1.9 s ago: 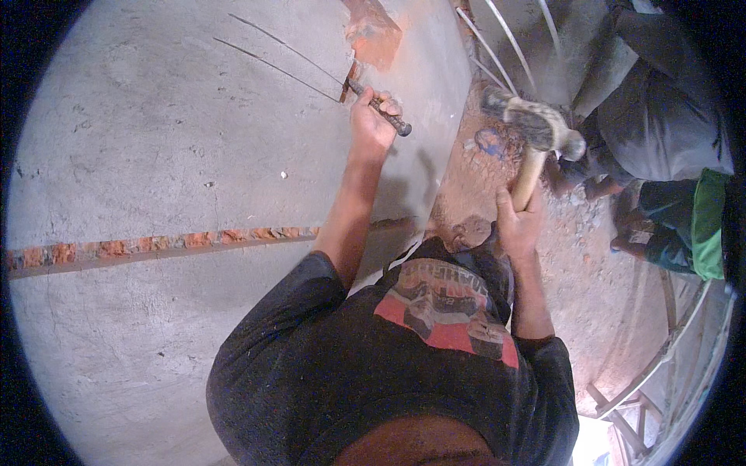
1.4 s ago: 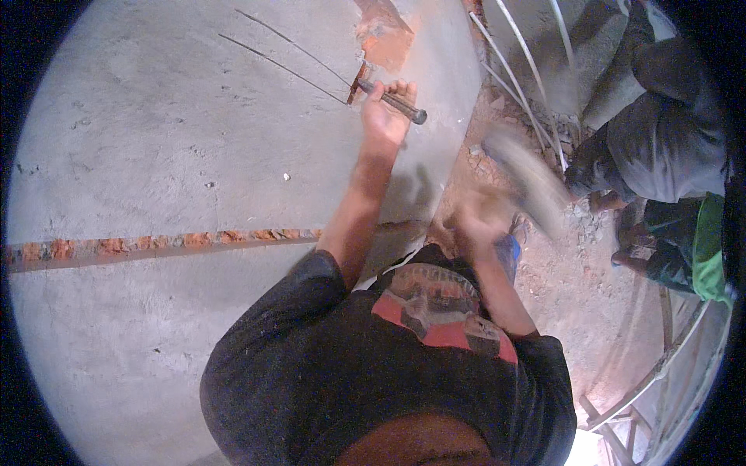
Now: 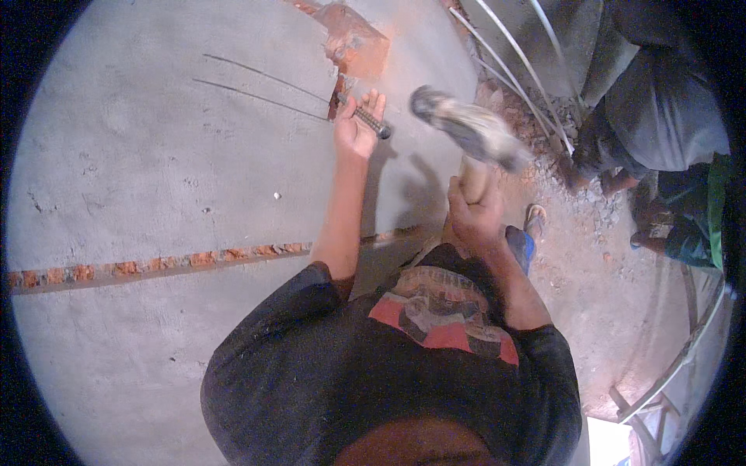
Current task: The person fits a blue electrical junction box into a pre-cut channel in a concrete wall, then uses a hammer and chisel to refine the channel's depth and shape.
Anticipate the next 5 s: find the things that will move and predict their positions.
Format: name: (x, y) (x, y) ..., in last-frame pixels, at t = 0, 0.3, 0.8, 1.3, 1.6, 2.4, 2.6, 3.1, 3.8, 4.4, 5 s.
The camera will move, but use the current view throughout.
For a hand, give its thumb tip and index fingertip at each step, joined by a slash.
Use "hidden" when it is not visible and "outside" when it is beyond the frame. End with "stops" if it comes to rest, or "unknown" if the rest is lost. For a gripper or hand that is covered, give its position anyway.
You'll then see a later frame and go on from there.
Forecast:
ball-peen hammer with wooden handle: (473, 167) (429, 175) (428, 175) (427, 179) (440, 198) (439, 188) (429, 173) (470, 168) (491, 168) (461, 196) (419, 170)
ribbed steel chisel: (366, 118) (363, 117) (361, 122) (361, 118) (361, 121) (361, 122) (361, 124) (393, 104) (371, 127) (361, 114) (360, 111)
left hand: (348, 99)/(354, 98) (349, 96)/(356, 96) (346, 103)/(355, 105) (345, 103)/(351, 102) (344, 99)/(351, 97) (350, 100)/(355, 102) (353, 101)/(358, 104) (392, 88)/(398, 93) (359, 114)/(362, 116) (342, 101)/(346, 103) (343, 97)/(349, 96)
right hand: (451, 192)/(460, 180) (431, 195)/(439, 187) (428, 201)/(435, 189) (427, 191)/(434, 180) (428, 196)/(438, 184) (435, 197)/(439, 186) (434, 189)/(440, 178) (459, 186)/(468, 181) (470, 187)/(481, 185) (427, 204)/(431, 183) (423, 197)/(433, 186)

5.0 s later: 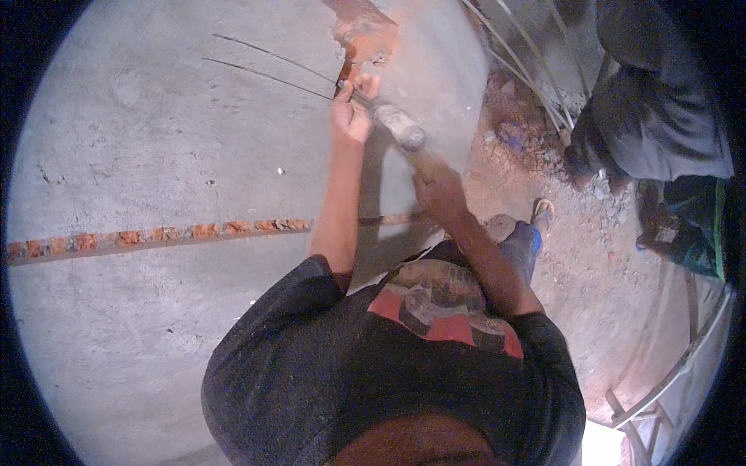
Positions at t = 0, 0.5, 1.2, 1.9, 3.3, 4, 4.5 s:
ball-peen hammer with wooden handle: (417, 155) (447, 185) (423, 157) (443, 167) (561, 92) (468, 132) (513, 137)
ribbed steel chisel: (360, 99) (358, 99) (353, 108) (370, 113) (381, 104) stops
left hand: (344, 86)/(349, 85) (342, 85)/(349, 77) (340, 93)/(349, 90) (360, 97)/(366, 102) stops
right hand: (421, 181)/(431, 171) (418, 180)/(425, 171) (422, 176)/(430, 169) (434, 190)/(446, 180) (539, 128)/(549, 114) (475, 167)/(478, 145) (472, 159)/(479, 164)

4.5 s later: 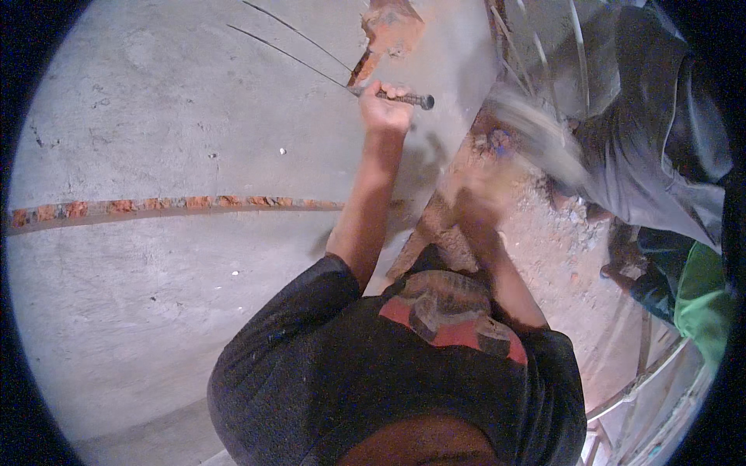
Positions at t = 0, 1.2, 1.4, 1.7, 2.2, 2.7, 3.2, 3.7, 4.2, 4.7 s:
ball-peen hammer with wooden handle: (513, 169) (459, 164) (550, 182) (451, 164) (481, 185) (554, 262) (551, 261) (517, 193) (460, 162) (430, 178)
ribbed steel chisel: (390, 97) (388, 104) (381, 106) (378, 104) (382, 104) (378, 107) (374, 108) (373, 106) (371, 110) (369, 122)
left hand: (375, 83)/(379, 90) (373, 90)/(376, 99) (368, 90)/(369, 99) (370, 86)/(371, 96) (369, 89)/(370, 99) stops
right hand: (470, 179)/(476, 185) (450, 198)/(456, 188) (492, 190)/(502, 191) (445, 202)/(451, 201) (445, 206)/(448, 203) (460, 206)/(471, 202) (496, 224)/(506, 216) (470, 201)/(476, 200) (443, 197)/(452, 190) (422, 189)/(432, 184)

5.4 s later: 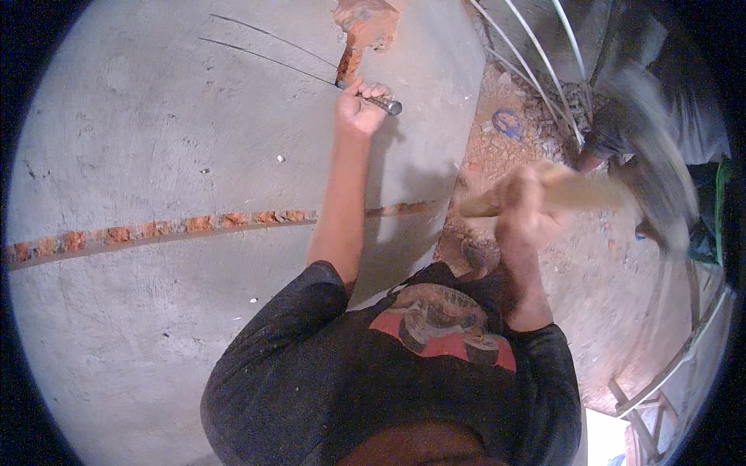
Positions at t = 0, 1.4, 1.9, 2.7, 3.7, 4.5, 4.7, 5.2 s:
ball-peen hammer with wooden handle: (589, 193) (437, 159) (514, 166) (567, 196) (568, 187) (561, 170) (546, 161) (518, 166)
ribbed steel chisel: (369, 98) (370, 102) (374, 109) (379, 102) (393, 88) (388, 111) (387, 111) (382, 88)
left hand: (358, 80)/(357, 89) (362, 80)/(363, 91) (373, 91)/(371, 98) (365, 84)/(371, 90) (373, 67)/(383, 71) (374, 99)/(383, 97) (369, 100)/(379, 99) (367, 81)/(371, 78)
right hand: (521, 174)/(533, 166) (434, 185)/(442, 180) (502, 193)/(507, 191) (563, 221)/(566, 217) (570, 209)/(572, 202) (559, 194)/(561, 185) (541, 184)/(545, 177) (505, 189)/(514, 181)

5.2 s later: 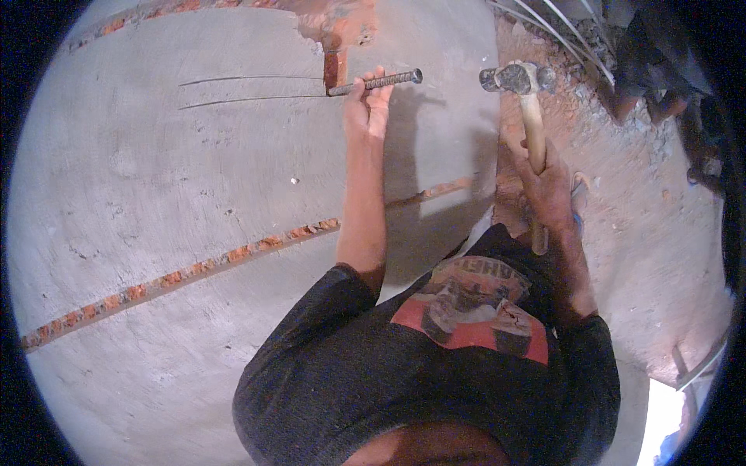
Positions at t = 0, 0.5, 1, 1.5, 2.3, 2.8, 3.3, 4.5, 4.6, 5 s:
ball-peen hammer with wooden handle: (534, 130) (582, 122) (637, 136) (630, 147) (507, 123) (551, 136) (584, 148) (505, 120) (504, 121) (557, 74)
ribbed steel chisel: (375, 83) (375, 76) (376, 78) (375, 75) (376, 77) (375, 81) (371, 84) (390, 104) (389, 100) (378, 67)
left hand: (357, 80)/(361, 76) (359, 76)/(361, 72) (356, 75)/(363, 74) (356, 71)/(360, 69) (357, 74)/(360, 72) (350, 75)/(359, 71) (348, 79)/(355, 78) (367, 96)/(373, 94) (366, 92)/(372, 91) (357, 71)/(358, 69)
right hand: (525, 159)/(534, 148) (553, 134)/(564, 123) (618, 119)/(628, 109) (630, 123)/(638, 115) (472, 130)/(478, 122) (551, 155)/(560, 148) (534, 117)/(534, 107) (489, 146)/(493, 137) (490, 150)/(495, 139) (521, 95)/(531, 82)

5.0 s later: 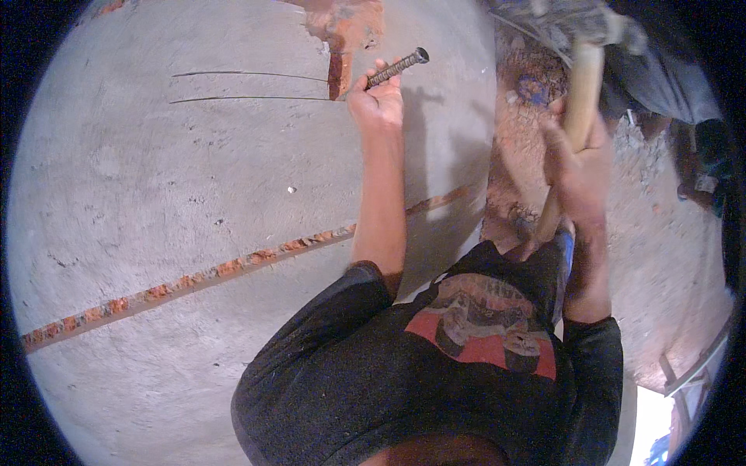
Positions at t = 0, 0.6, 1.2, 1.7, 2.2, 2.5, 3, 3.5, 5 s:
ball-peen hammer with wooden handle: (582, 99) (534, 92) (499, 96) (470, 117) (457, 135) (598, 141) (526, 136) (486, 135) (508, 173)
ribbed steel chisel: (386, 73) (372, 91) (371, 96) (370, 100) (371, 95) (371, 98) (366, 105) (365, 105) (389, 79)
left hand: (363, 77)/(365, 74) (355, 88)/(354, 90) (353, 89)/(353, 90) (350, 85)/(350, 83) (361, 85)/(357, 79) (351, 89)/(351, 90) (346, 95)/(347, 93) (339, 94)/(347, 91) (367, 60)/(377, 63)
right hand: (545, 117)/(554, 105) (518, 130)/(522, 120) (492, 135)/(500, 123) (469, 147)/(479, 136) (459, 159)/(466, 146) (513, 146)/(516, 140) (478, 165)/(486, 151) (477, 174)/(488, 167) (492, 207)/(500, 191)

